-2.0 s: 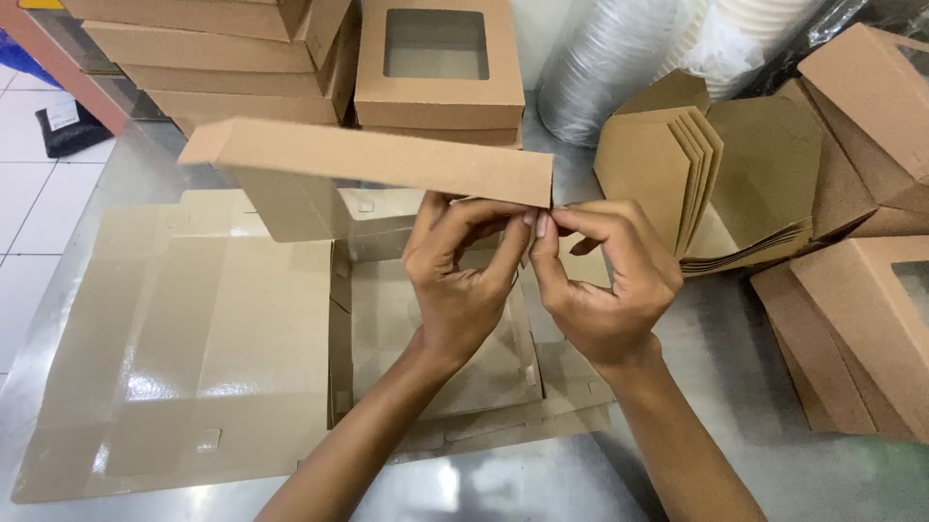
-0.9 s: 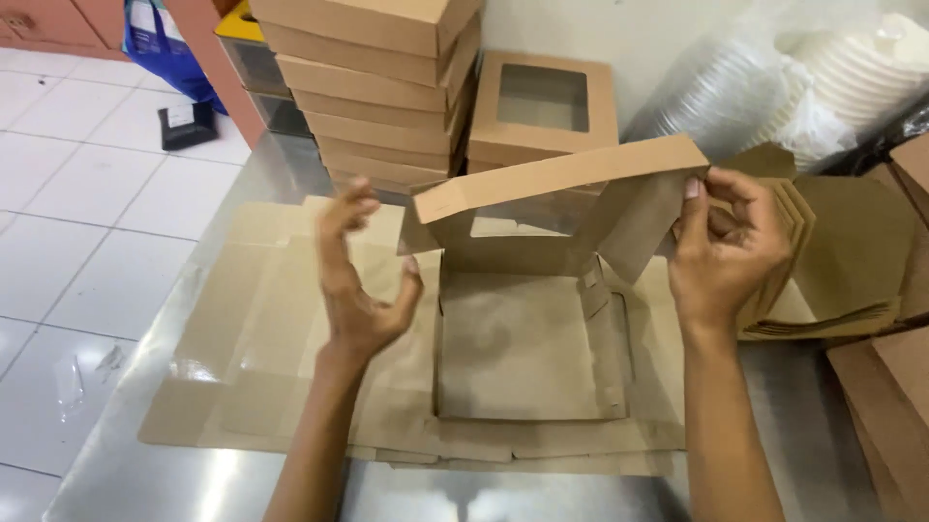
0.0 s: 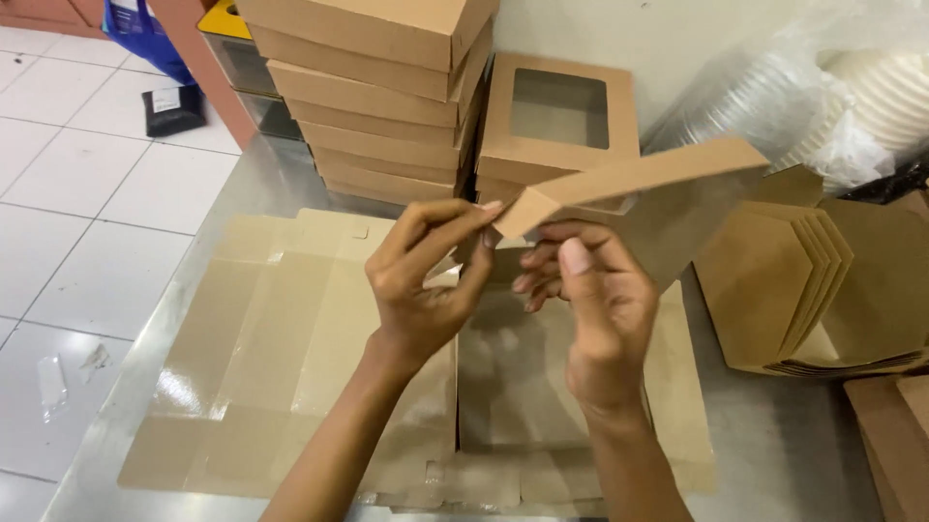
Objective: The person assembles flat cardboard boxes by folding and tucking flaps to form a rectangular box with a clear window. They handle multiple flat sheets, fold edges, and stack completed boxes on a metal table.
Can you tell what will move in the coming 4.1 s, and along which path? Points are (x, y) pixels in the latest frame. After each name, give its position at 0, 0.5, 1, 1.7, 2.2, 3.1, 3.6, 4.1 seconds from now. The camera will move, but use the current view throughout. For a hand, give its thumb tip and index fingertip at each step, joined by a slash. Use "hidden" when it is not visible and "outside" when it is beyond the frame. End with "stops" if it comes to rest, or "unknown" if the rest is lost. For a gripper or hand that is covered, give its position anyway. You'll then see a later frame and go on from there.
brown cardboard box with window lid: (566, 297) (574, 311) (579, 316) (579, 312) (583, 314) (588, 316) (594, 318) (596, 323)
left hand: (483, 226)/(492, 203) (489, 235)/(490, 225) (506, 246)/(505, 239) (503, 245)/(501, 237) (504, 251)/(506, 238) (514, 254)/(512, 243) (510, 261)/(506, 248) (515, 263)/(514, 249)
right hand: (567, 252)/(540, 238) (557, 262)/(573, 259) (545, 249)/(546, 247) (534, 252)/(539, 253) stops

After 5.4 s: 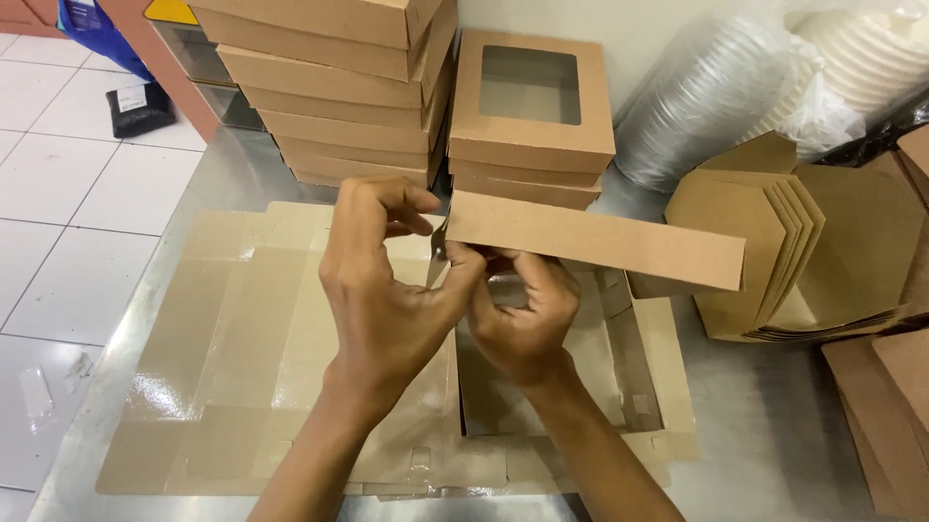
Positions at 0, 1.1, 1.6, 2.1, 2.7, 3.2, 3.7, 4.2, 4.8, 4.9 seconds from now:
brown cardboard box with window lid: (566, 307) (563, 312) (563, 308) (561, 300) (554, 298) (552, 291) (570, 330) (542, 337) (528, 336) (524, 340)
left hand: (446, 244)/(430, 211) (459, 239)/(451, 220) (468, 231)/(461, 211) (448, 214)/(439, 187) (429, 215)/(405, 150) (418, 202)/(428, 170) (461, 274)/(489, 235) (425, 277)/(444, 253) (434, 300)/(452, 271) (431, 300)/(450, 274)
right hand: (463, 256)/(476, 256) (475, 254)/(488, 244) (491, 237)/(491, 222) (487, 234)/(483, 222) (454, 252)/(443, 219) (463, 323)/(452, 278) (672, 346)/(705, 304) (666, 340)/(655, 354) (629, 367)/(660, 305) (628, 368)/(639, 314)

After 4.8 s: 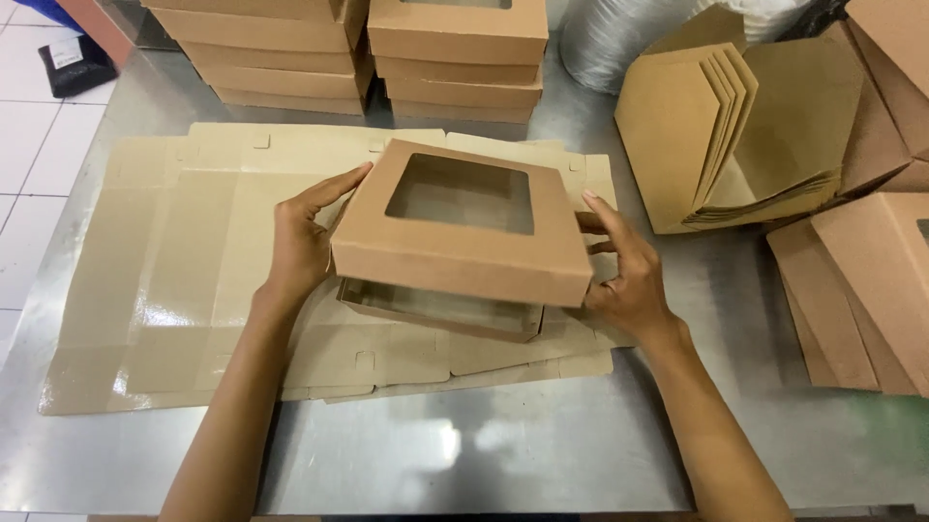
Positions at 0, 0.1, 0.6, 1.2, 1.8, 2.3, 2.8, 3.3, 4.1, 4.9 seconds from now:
brown cardboard box with window lid: (457, 232) (455, 238) (449, 249) (458, 238) (478, 206) (477, 208) (489, 206) (497, 209) (502, 212) (487, 211)
left hand: (362, 204)/(373, 168) (359, 206)/(372, 174) (324, 238)/(333, 211) (354, 300)/(353, 296) (342, 233)/(348, 170) (357, 211)/(360, 224) (381, 220)/(375, 194) (386, 225)/(381, 198) (421, 257)/(395, 281) (466, 311)/(429, 333)
right hand: (560, 256)/(589, 189) (561, 259)/(569, 202) (553, 275)/(542, 237) (553, 301)/(518, 265) (528, 295)/(512, 258) (527, 293)/(508, 253) (538, 298)/(518, 240) (525, 294)/(537, 234) (553, 313)/(536, 248) (537, 304)/(513, 260)

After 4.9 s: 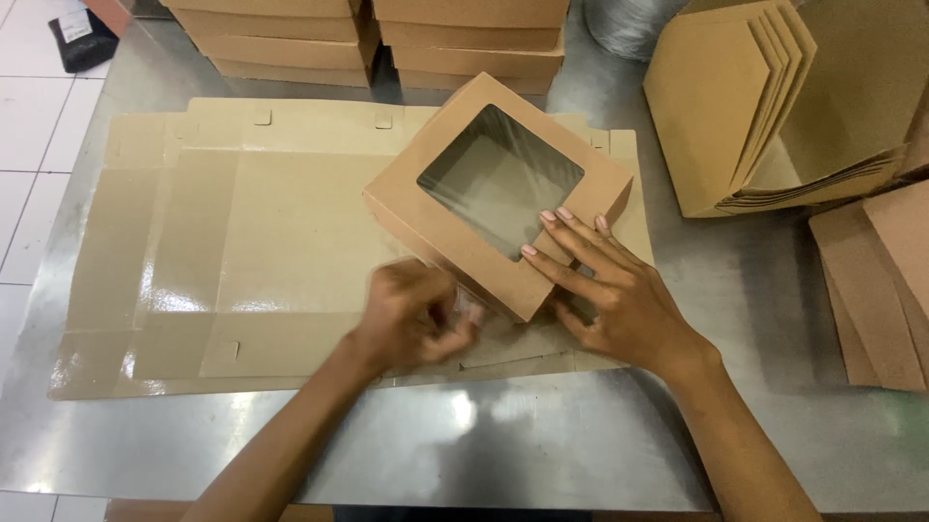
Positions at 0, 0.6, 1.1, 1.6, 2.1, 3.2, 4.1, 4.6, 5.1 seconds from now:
brown cardboard box with window lid: (499, 194) (498, 192) (496, 217) (508, 197) outside outside outside outside hidden
flat cardboard box blank with window: (345, 241) (345, 241) (345, 241) (345, 241) (345, 241) (345, 241) (345, 241) (340, 238) (315, 237)
left hand: (475, 303)/(435, 326) (417, 215)/(406, 167) (390, 204)/(375, 208) (434, 248)/(412, 159) (450, 86)/outside (424, 5)/outside (502, 231)/(487, 156) (456, 271)/(428, 194) (472, 290)/(443, 207)
right hand: (552, 294)/(526, 248) (503, 308)/(487, 273) (572, 262)/(571, 249) (586, 238)/(618, 178) outside (547, 13)/outside (606, 188)/(592, 162) (614, 237)/(653, 185) (579, 233)/(596, 184)

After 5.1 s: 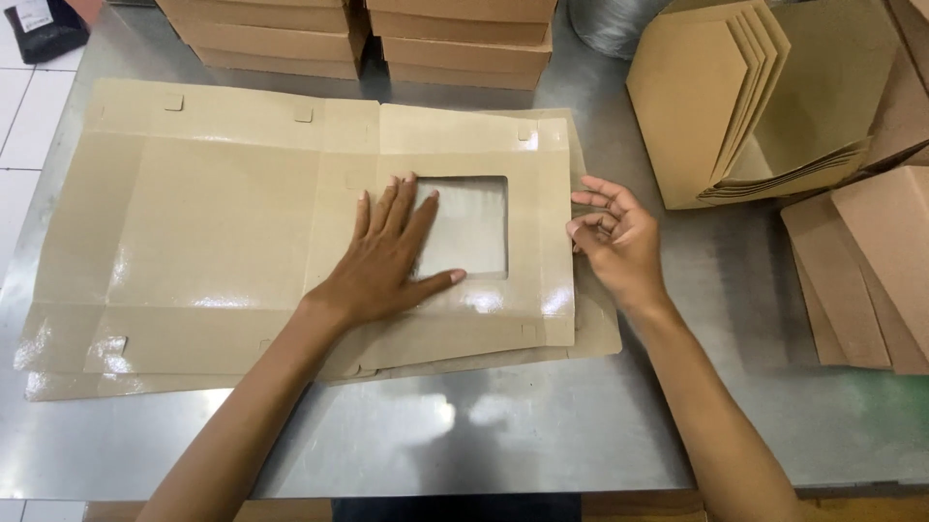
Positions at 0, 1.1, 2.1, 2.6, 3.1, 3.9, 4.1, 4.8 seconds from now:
left hand: (467, 282)/(437, 201) (501, 366)/(502, 245) (531, 329)/(523, 195) stops
right hand: (570, 227)/(586, 180) (558, 230)/(541, 191) (521, 276)/(528, 216) (528, 296)/(548, 195) (532, 211)/(542, 177) (533, 196)/(543, 177) (538, 226)/(549, 194) (534, 319)/(545, 228)

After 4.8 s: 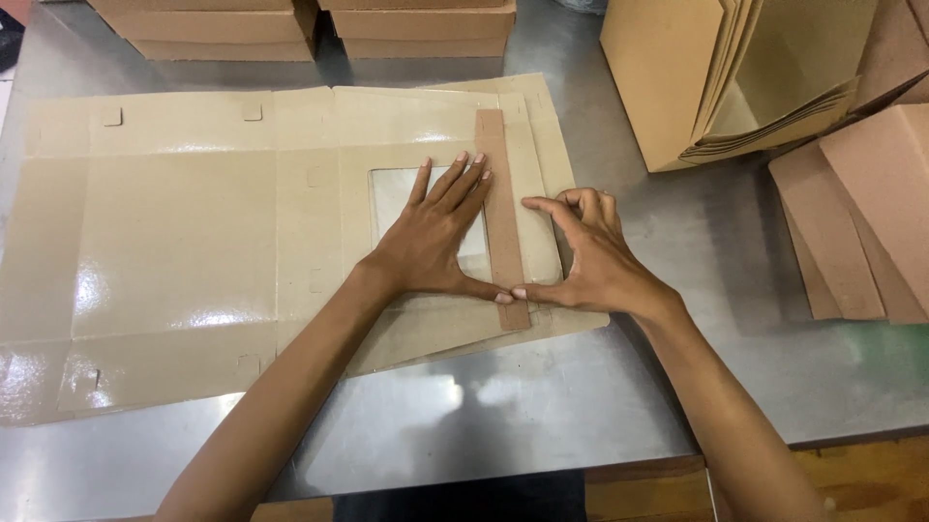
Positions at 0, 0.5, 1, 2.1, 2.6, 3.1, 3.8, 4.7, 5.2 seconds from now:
flat cardboard box blank with window: (267, 239) (266, 241) (265, 242) (257, 258) (266, 266) (269, 267) (259, 296) (287, 227) (282, 232)
left hand: (512, 305)/(494, 179) (514, 306)/(492, 180) (515, 307)/(492, 177) (321, 124)/(400, 108) (419, 405)/(406, 255) (313, 374)/(343, 308) unknown
right hand: (518, 300)/(522, 206) (513, 236)/(528, 203) (503, 171)/(531, 186) (523, 253)/(510, 250) (516, 245)/(520, 228) (517, 252)/(524, 225) (564, 235)/(581, 269) (530, 204)/(528, 224) (533, 212)/(542, 199)

